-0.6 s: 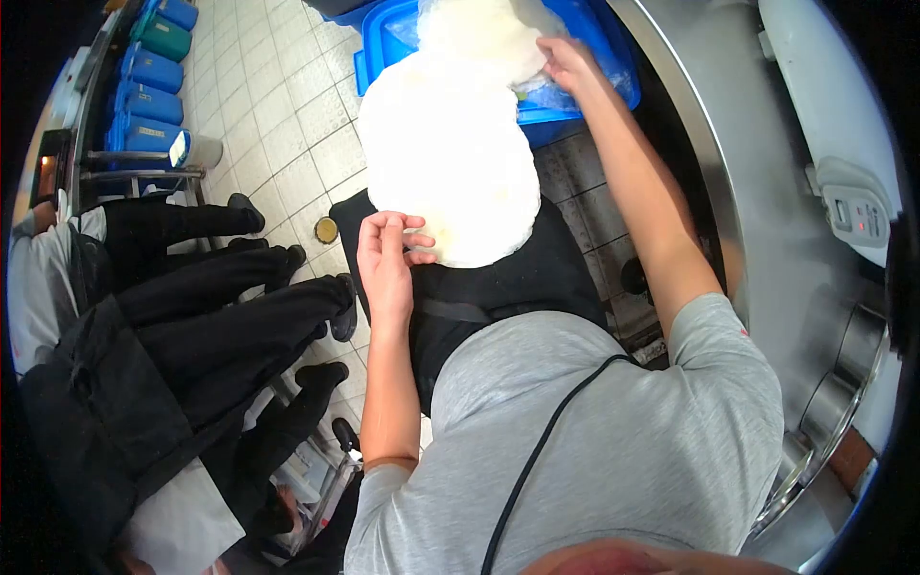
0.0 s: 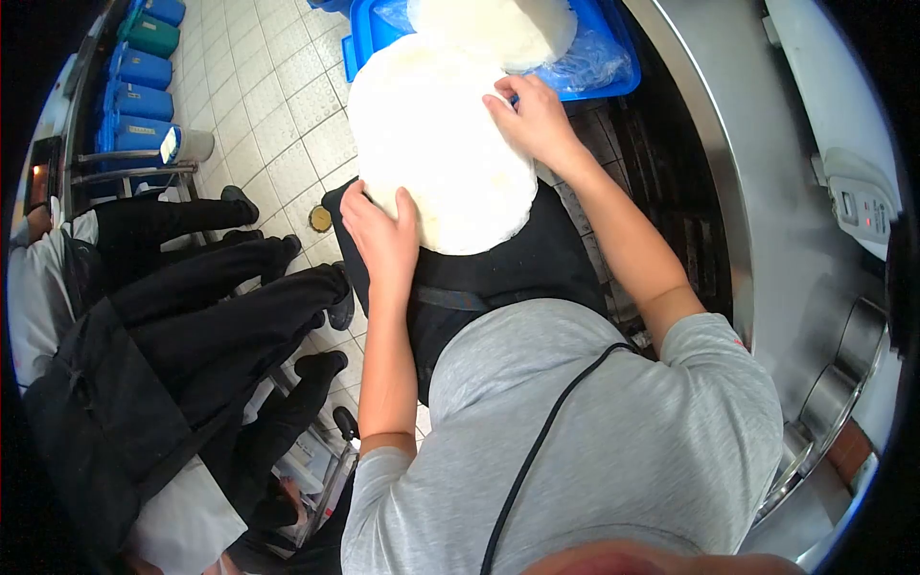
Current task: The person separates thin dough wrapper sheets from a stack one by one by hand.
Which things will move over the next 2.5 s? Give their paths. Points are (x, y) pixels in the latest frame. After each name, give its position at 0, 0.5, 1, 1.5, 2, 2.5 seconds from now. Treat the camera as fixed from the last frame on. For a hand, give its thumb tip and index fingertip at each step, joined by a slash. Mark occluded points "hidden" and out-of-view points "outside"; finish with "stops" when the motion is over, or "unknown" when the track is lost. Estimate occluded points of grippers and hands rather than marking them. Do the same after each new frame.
stack of round dough wrappers: (451, 172) (471, 213) stops
thin round white dough wrapper: hidden hidden (475, 212) (482, 217) (488, 230) (487, 237)
left hand: (401, 190)/(362, 180) (425, 239)/(391, 234) (433, 177)/(399, 161) (424, 155)/(408, 130) (426, 189)/(428, 179) (398, 207)/(399, 181)
right hand: (488, 101)/(499, 85) (505, 130)/(511, 101) (461, 127)/(460, 108) (461, 143)/(462, 137) (480, 168)/(479, 159) (499, 175)/(495, 167)

